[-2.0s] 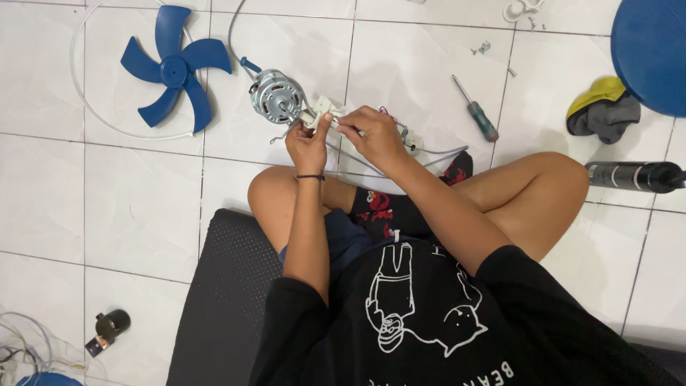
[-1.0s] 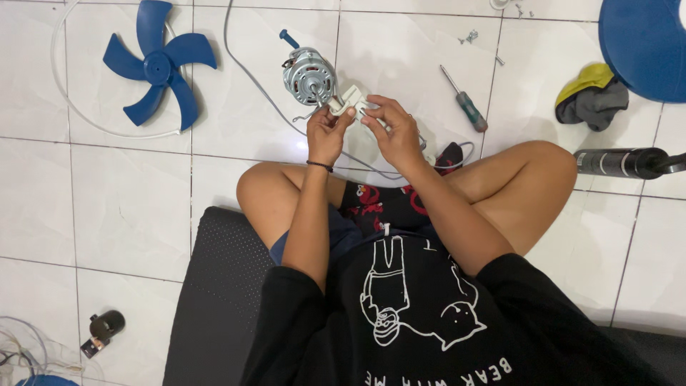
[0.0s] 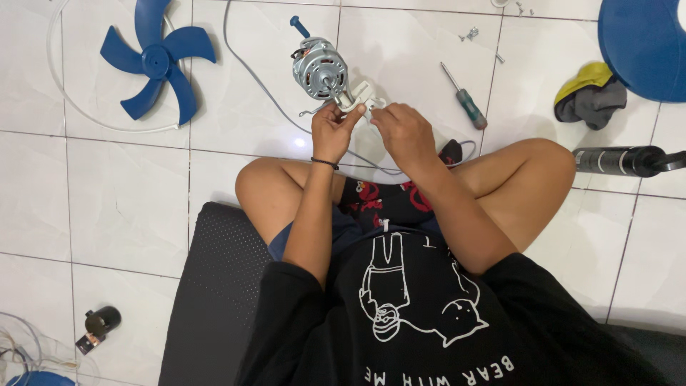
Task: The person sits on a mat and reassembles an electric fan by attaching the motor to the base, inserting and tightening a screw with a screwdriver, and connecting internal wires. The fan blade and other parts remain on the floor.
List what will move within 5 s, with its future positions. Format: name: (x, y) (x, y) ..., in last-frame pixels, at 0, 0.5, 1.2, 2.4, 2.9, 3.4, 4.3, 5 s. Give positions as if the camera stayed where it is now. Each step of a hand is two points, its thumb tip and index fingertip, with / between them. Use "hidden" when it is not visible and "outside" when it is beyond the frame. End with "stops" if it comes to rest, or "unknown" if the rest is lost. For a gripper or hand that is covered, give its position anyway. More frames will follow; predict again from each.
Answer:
fan motor with white neck housing: (358, 93) (356, 89) (348, 88) (346, 92) (344, 92) (343, 92) (350, 93) (357, 94)
long metal screw: hidden (384, 109) (378, 104) (372, 107) (369, 109) (372, 105) (364, 107) (374, 111)
left hand: (361, 108)/(355, 111) (359, 98)/(344, 110) (348, 98)/(345, 89) (344, 99)/(341, 100) (342, 101)/(335, 100) (343, 100)/(336, 100) (355, 101)/(342, 99) (362, 102)/(345, 96)
right hand: (371, 122)/(374, 114) (389, 114)/(389, 102) (372, 105)/(379, 99) (371, 111)/(377, 105) (367, 115)/(375, 110) (374, 110)/(378, 103) (364, 114)/(376, 114) (378, 122)/(377, 113)

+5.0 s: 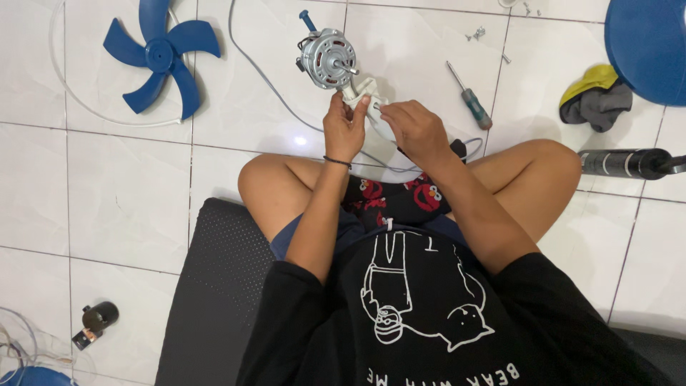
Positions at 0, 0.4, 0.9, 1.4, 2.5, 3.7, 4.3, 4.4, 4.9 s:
long metal screw: (379, 106) (384, 105) (382, 105) hidden (401, 91) (379, 79) stops
right hand: (383, 118)/(382, 108) (380, 110)/(394, 113) (384, 111)/(387, 103) (380, 109)/(393, 110) (408, 98)/(409, 88) (384, 81)/(390, 75) stops

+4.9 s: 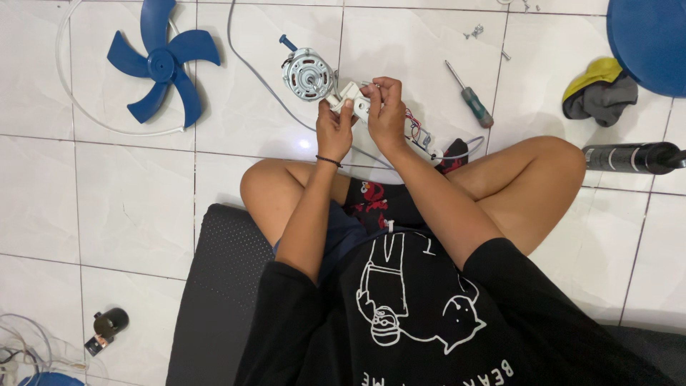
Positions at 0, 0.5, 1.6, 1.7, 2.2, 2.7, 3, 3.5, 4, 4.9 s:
fan motor with white neck housing: (347, 92) (345, 94) (350, 93) (350, 93) (357, 94) (356, 93) (358, 94) (358, 92) (353, 91) (363, 87)
long metal screw: (368, 84) (368, 112) (365, 109) (366, 108) (376, 107) (373, 106) (374, 107) stops
green-handled screwdriver: (468, 95) (468, 95) (468, 95) (468, 95) (468, 95) (468, 95) (468, 95) (468, 95) (456, 83) (287, 293)
left hand: (349, 102)/(343, 104) (348, 102)/(341, 105) (354, 103)/(344, 103) (354, 103)/(342, 104) (363, 104)/(347, 103) (360, 103)/(349, 94) (366, 105)/(351, 102) (364, 103)/(346, 101) (358, 102)/(341, 99) (375, 96)/(355, 94)
right hand: (371, 88)/(377, 82) (370, 117)/(373, 107) (363, 119)/(368, 107) (373, 114)/(370, 109) (375, 116)/(377, 113) (375, 115)/(373, 106) (372, 115)/(379, 110) (460, 75)/(469, 77) (473, 96)/(481, 85) (450, 145)/(444, 130)

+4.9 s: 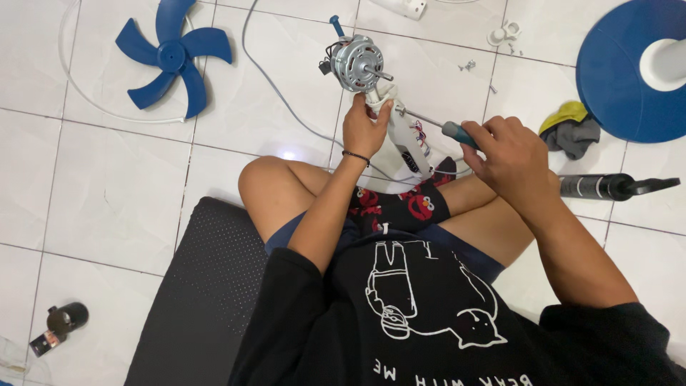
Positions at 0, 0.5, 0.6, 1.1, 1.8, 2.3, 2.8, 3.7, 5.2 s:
green-handled screwdriver: hidden (443, 147) (442, 149) (470, 151) (444, 153) (454, 156) (438, 155) hidden (452, 192)
right hand: (465, 142)/(463, 126) (478, 128)/(485, 126) (471, 147)/(493, 128) (464, 148)/(482, 131) (464, 141)/(481, 111) (460, 137)/(478, 107) (458, 139)/(477, 111) (456, 127)/(484, 121) (457, 145)/(471, 130)

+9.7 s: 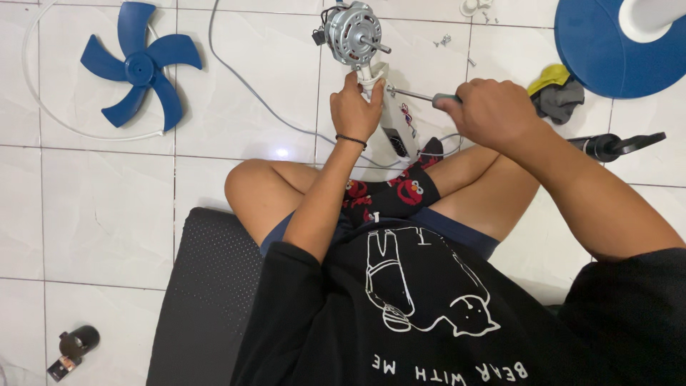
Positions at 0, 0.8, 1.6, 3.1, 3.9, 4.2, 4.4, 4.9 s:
right hand: (445, 109)/(470, 106) (444, 115)/(466, 103) (447, 117)/(457, 96) (444, 115)/(459, 95) (438, 128)/(455, 92) (444, 115)/(466, 110) (443, 117)/(455, 95) (440, 117)/(458, 101)

